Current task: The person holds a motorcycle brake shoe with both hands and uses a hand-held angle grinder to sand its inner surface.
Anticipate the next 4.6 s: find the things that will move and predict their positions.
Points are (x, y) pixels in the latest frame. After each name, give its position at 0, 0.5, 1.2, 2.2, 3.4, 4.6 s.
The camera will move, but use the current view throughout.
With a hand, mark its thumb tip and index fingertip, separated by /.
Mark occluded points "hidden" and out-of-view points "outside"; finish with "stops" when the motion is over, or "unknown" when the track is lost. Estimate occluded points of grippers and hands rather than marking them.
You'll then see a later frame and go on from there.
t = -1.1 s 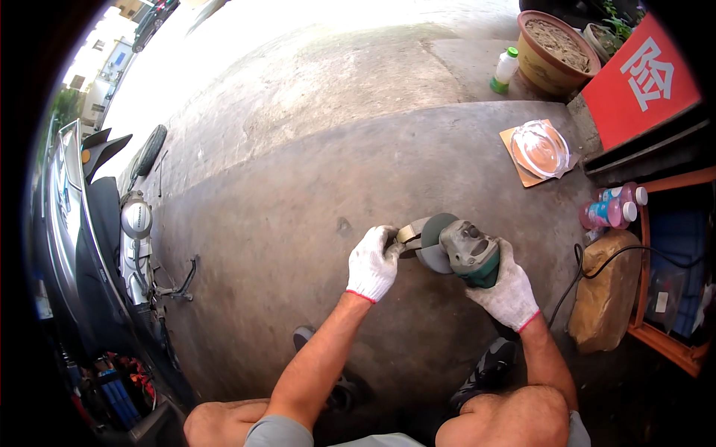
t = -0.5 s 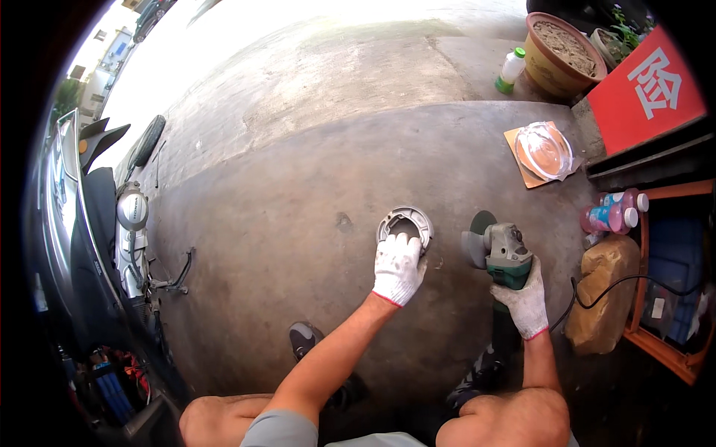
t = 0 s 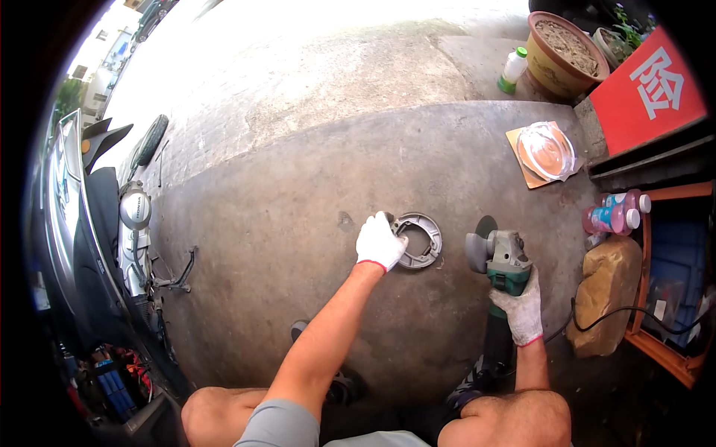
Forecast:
ring-shaped metal brake shoe assembly: (414, 240) (423, 239) (435, 237) (431, 237) (426, 229) (431, 232)
green and gray angle grinder: (506, 268) (501, 274) (495, 270) (488, 261) (496, 269) (490, 262)
left hand: (401, 238)/(388, 219) (401, 242)/(401, 239) (413, 244)/(412, 237) (416, 240)/(410, 231) (402, 234)/(400, 227) (408, 238)/(405, 226)
right hand: (491, 294)/(517, 263) (487, 296)/(511, 268) (480, 292)/(505, 262) (476, 285)/(504, 249) (481, 290)/(506, 262) (477, 285)/(502, 254)

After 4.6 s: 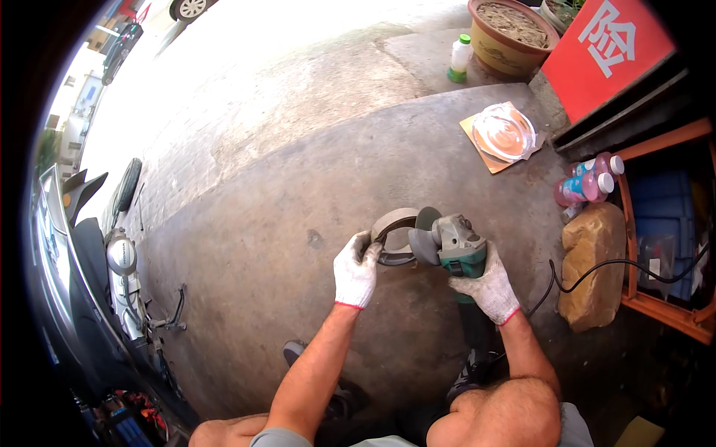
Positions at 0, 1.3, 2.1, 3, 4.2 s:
ring-shaped metal brake shoe assembly: (397, 236) (389, 236) (395, 235) (394, 235) (373, 230)
green and gray angle grinder: (461, 255) (458, 254) (464, 260) (458, 254) (486, 256)
left hand: (375, 245)/(371, 234) (378, 244)/(373, 232) (372, 245)/(373, 238) (372, 245)/(368, 233) (356, 256)/(351, 241)
right hand: (451, 281)/(473, 244) (453, 282)/(477, 239) (452, 285)/(475, 249) (449, 280)/(473, 242) (475, 282)/(501, 245)

